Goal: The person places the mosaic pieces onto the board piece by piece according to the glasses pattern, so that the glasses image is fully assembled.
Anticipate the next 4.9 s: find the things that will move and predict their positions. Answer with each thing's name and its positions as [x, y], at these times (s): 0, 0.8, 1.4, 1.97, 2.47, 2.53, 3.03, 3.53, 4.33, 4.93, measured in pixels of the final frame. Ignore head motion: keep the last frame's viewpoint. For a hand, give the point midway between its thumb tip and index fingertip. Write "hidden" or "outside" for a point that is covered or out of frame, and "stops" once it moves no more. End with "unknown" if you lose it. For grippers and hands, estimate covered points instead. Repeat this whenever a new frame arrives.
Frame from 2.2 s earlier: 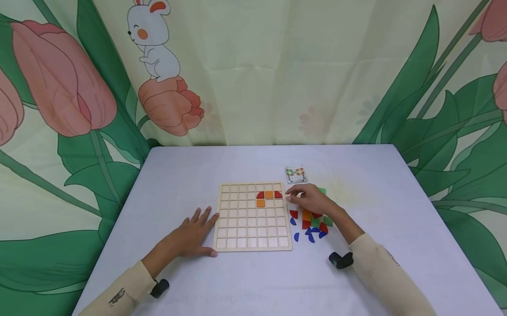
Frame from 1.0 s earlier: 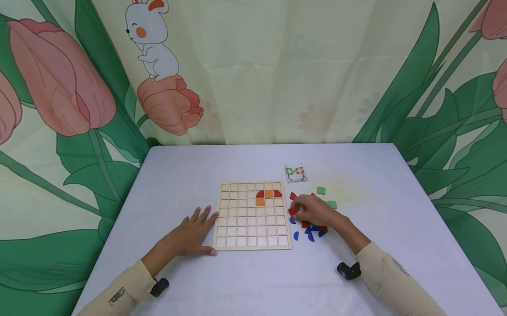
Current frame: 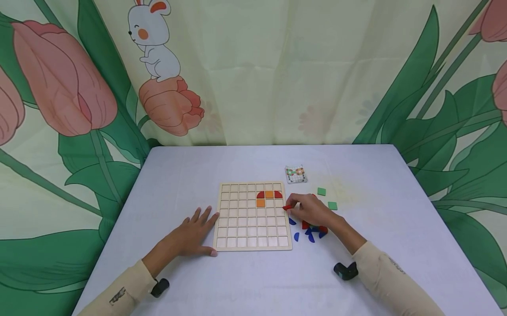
red quarter-circle tile: [288, 207] [273, 211] [270, 212] [267, 211] [264, 212] stops
right hand: [289, 212] [275, 215] [273, 216] [270, 214] [265, 215] [265, 216] [264, 215] [265, 214] [266, 211] [293, 204]

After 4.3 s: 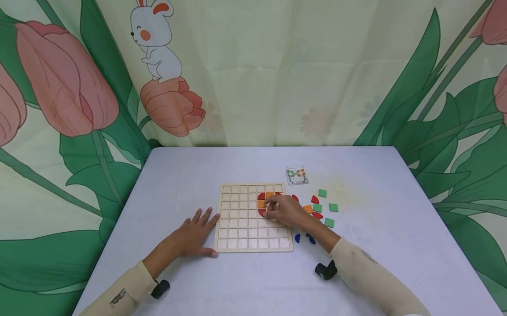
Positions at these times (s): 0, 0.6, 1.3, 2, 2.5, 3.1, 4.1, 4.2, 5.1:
orange square tile: [308, 209] [308, 209] [308, 209] [307, 208] [306, 209] [301, 207] [287, 209] [285, 210] [277, 213]
right hand: [266, 212] [294, 205] [308, 210] [307, 209] [305, 209] [302, 209] [291, 210] [289, 211] [280, 214]

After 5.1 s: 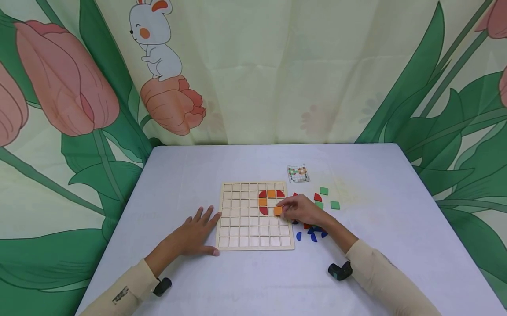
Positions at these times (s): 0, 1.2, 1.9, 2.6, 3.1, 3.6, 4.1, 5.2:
right hand: [281, 212] [275, 213] [281, 210] [303, 199] [298, 196] [297, 198] [294, 202] [293, 205]

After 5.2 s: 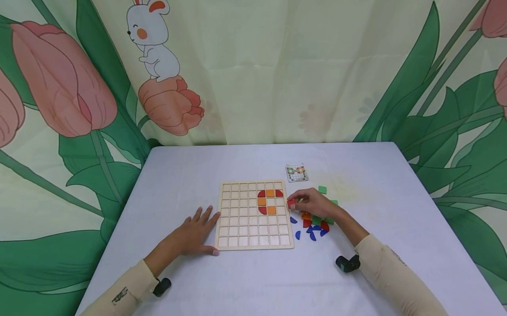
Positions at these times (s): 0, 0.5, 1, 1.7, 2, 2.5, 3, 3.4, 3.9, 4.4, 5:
red quarter-circle tile: [292, 203] [289, 204] [284, 205] [280, 209] stops
right hand: [292, 205] [289, 206] [285, 207] [280, 210] [280, 211] [280, 211] [285, 205] [299, 207] [306, 216] [305, 217] [301, 215]

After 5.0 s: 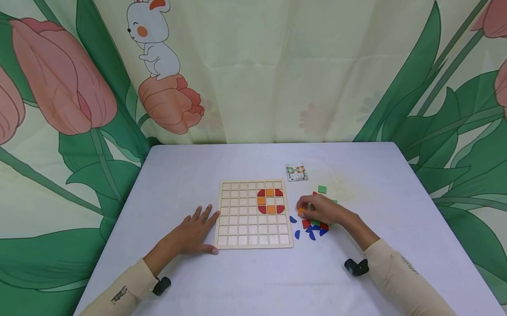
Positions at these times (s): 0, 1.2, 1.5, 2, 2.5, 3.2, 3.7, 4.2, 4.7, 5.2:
orange square tile: [302, 212] [295, 203] [291, 201] [286, 198] [282, 199] stops
right hand: [301, 214] [295, 204] [294, 201] [289, 200] [286, 200] [282, 202] [283, 200] [299, 203] [297, 214] [294, 221]

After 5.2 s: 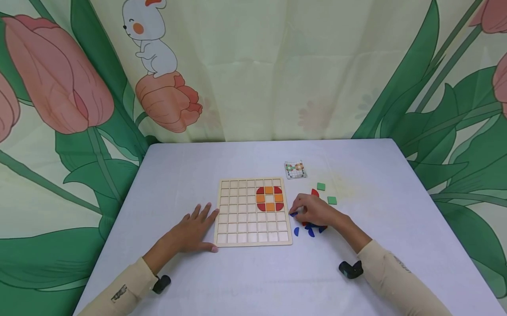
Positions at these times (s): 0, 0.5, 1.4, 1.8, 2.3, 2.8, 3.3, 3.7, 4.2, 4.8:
blue semicircle tile: [294, 214] [294, 211] [290, 210] [289, 209] [286, 209] [282, 212] [280, 214] stops
right hand: [293, 218] [296, 211] [291, 214] [290, 211] [286, 211] [282, 216] [278, 218] [283, 217] stops

